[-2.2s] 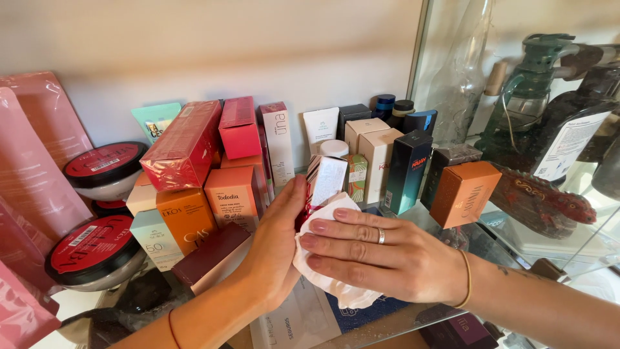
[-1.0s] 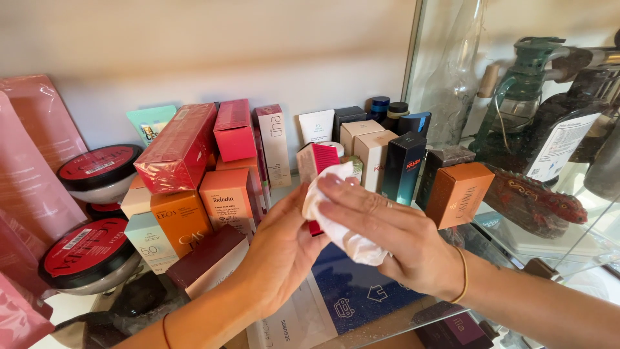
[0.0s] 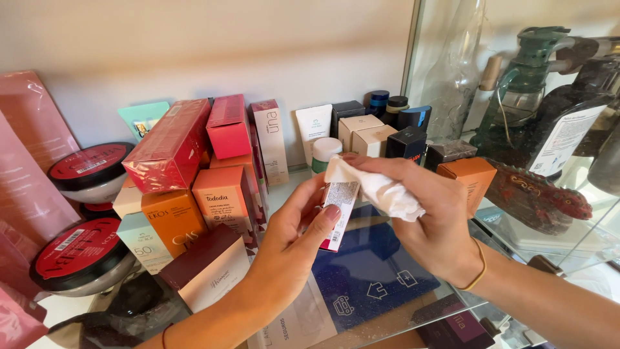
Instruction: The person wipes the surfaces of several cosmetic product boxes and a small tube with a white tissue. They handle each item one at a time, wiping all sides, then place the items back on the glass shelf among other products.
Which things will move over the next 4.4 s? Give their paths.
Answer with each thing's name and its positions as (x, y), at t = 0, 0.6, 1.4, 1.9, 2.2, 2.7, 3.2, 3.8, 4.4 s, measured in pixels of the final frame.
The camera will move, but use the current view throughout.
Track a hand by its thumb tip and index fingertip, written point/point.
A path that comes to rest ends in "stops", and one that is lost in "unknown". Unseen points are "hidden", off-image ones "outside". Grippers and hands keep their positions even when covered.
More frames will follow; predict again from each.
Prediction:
white tissue: (378, 189) (363, 196) (372, 177) (361, 168) (359, 166) (357, 165) (293, 144) (319, 176) (365, 235)
small pink and white striped box: (335, 211) (334, 191) (324, 202) (357, 189) (354, 184) (353, 181) (352, 175) stops
tall cream Una box with pink top: (271, 143) (271, 143) (271, 143) (271, 143) (271, 143) (271, 143) (272, 141) (272, 145) (335, 216)
left hand: (336, 209)/(339, 173) (343, 215)/(327, 179) (349, 224)/(315, 168) (356, 232)/(310, 172) (356, 237)/(320, 185) (355, 238)/(322, 185) (352, 251)/(348, 224) (347, 242)/(338, 214) (351, 250)/(338, 180)
right hand: (382, 186)/(356, 162) (355, 191)/(337, 167) (332, 205)/(333, 154) (366, 173)/(344, 164) (369, 170)/(343, 154) (362, 173)/(345, 154) (262, 104)/(275, 111) (283, 145)/(278, 119) (356, 226)/(338, 201)

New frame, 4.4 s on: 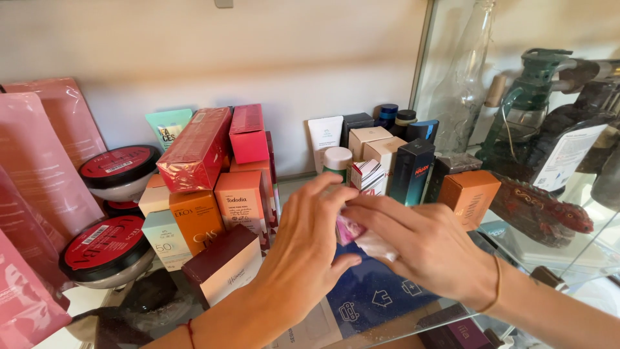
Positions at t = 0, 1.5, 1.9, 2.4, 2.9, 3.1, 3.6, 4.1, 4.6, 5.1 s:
white tissue: (376, 246) (412, 269) (417, 257) (418, 251) (419, 244) (420, 219) (409, 216) (418, 178) (332, 219) (360, 173)
tall cream Una box with pink top: (347, 226) (347, 223) (347, 233) (347, 234) (346, 227) (345, 222) (362, 242) stops
beige foundation dropper bottle: hidden hidden hidden hidden (397, 208) (397, 192) (381, 210) (360, 197) (341, 178) (340, 211)
left hand: (360, 261)/(350, 191) (324, 242)/(343, 237) (339, 246)/(354, 240) (346, 246)/(364, 234) (345, 243)/(356, 197) (341, 229)/(353, 190) (387, 248)/(373, 196) (356, 214)/(365, 185) (314, 180)/(333, 185) (334, 190)/(357, 180)
right hand: (367, 237)/(349, 212) (370, 266)/(357, 236) (373, 258)/(371, 235) (375, 251)/(372, 238) (461, 196)/(449, 186) (469, 161)/(451, 154) (422, 155)/(406, 162) (423, 178)/(436, 161) (345, 265)/(321, 255) (381, 216)/(345, 206)

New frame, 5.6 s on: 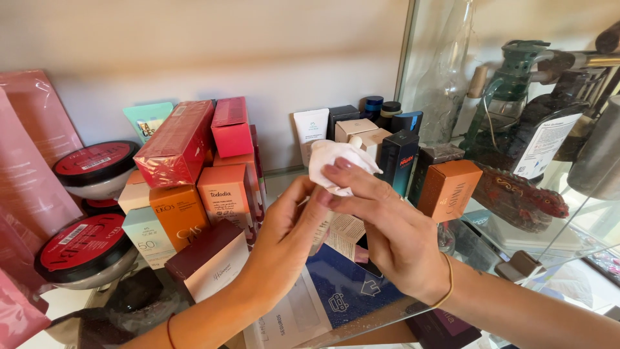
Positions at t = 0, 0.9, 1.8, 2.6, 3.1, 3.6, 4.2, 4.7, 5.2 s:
white tissue: (339, 165) (331, 174) (305, 225) (313, 218) (332, 216) (332, 188) (374, 193) (390, 184) (429, 188)
beige foundation dropper bottle: (323, 215) (316, 205) (299, 178) (306, 179) (307, 181) (314, 217) (331, 218) (325, 207) (368, 196)
left hand: (327, 193)/(345, 191) (343, 213)/(335, 191) (285, 186)/(310, 172) (295, 177)/(327, 180) (290, 174)/(319, 168) (300, 180)/(336, 201) (340, 231)/(338, 192) (344, 223)/(330, 181) (355, 242)/(313, 163)
right hand: (367, 209)/(329, 204) (374, 198)/(348, 204) (326, 271)/(304, 263) (321, 274)/(314, 266) (369, 246)/(346, 253) (364, 217)/(332, 202) (370, 186)/(352, 189) (410, 160)/(380, 143) (399, 178)/(390, 170)

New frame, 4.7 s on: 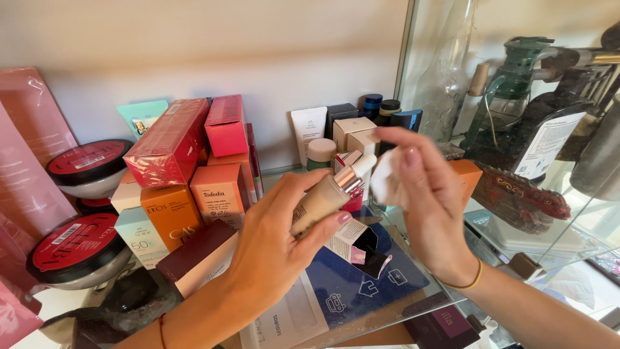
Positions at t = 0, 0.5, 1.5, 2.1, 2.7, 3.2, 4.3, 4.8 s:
white tissue: (387, 178) (426, 182) (472, 206) (469, 213) (379, 142) (344, 155) (369, 144) (361, 166)
tall cream Una box with pink top: (341, 233) (341, 233) (326, 217) (327, 205) (305, 206) (298, 206) (299, 205) (305, 211)
beige foundation dropper bottle: (323, 202) (365, 190) (411, 212) (408, 213) (331, 166) hidden hidden hidden
left hand: (341, 218)/(327, 176) (353, 237)/(311, 158) (315, 252)/(344, 257) (341, 232)/(344, 230) (302, 184)/(307, 175) (322, 206)/(298, 165) (313, 193)/(301, 161) (316, 203)/(304, 163)
right hand: (407, 154)/(377, 137) (396, 173)/(387, 164) (450, 187)/(440, 180) (444, 202)/(438, 191) (320, 157)/(331, 156) (317, 177)/(314, 168) (331, 153)/(318, 133) (319, 165)/(304, 156)

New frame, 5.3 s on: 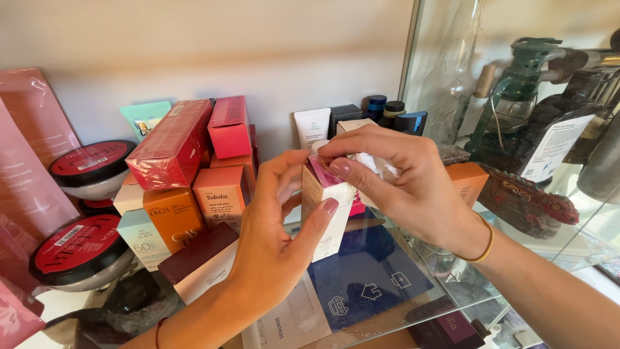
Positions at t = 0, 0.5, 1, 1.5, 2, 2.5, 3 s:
white tissue: (376, 167) (363, 175) (332, 189) (331, 248) (373, 178) (340, 212) (342, 200)
tall cream Una box with pink top: (325, 210) (325, 204) (325, 208) (307, 191) (335, 222) (322, 198) (329, 212)
left hand: (332, 203)/(312, 157) (341, 219)/(305, 164) (312, 183)/(332, 211) (271, 164)/(336, 162) (332, 191)/(360, 211) (300, 177)/(340, 179) (308, 179)/(355, 194)
right hand: (335, 167)/(319, 155) (362, 145)/(335, 134) (338, 203)/(324, 183) (347, 273)/(312, 259) (416, 187)/(367, 161) (346, 253)/(315, 234) (339, 244)/(316, 223)

